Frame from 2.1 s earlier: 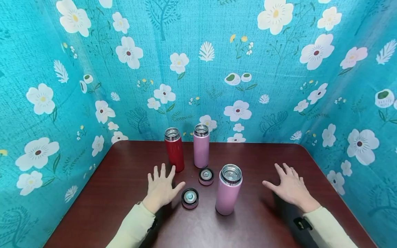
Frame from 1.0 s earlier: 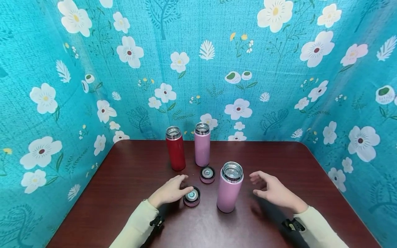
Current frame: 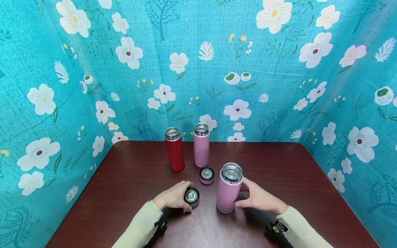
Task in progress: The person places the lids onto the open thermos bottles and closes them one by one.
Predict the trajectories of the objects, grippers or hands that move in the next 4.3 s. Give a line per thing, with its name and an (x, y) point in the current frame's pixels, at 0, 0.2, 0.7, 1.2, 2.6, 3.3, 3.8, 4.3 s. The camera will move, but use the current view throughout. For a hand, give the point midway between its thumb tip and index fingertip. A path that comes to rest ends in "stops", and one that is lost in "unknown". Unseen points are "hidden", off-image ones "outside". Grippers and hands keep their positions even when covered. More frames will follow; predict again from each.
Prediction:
pink thermos lid with steel top: (192, 197) (191, 197) (192, 194) (195, 181) (203, 163) (206, 161) (208, 160) (211, 159)
left hand: (195, 198) (194, 199) (195, 196) (199, 181) (207, 163) (210, 159) (213, 159) (214, 159)

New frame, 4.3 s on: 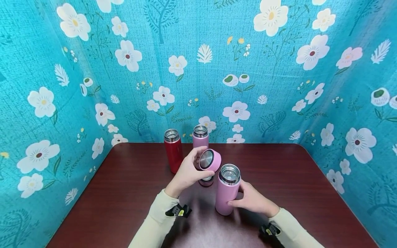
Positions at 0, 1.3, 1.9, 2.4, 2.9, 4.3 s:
pink thermos lid with steel top: (210, 161) (227, 167) (231, 169) stops
left hand: (213, 160) (232, 166) (236, 168) (235, 170) stops

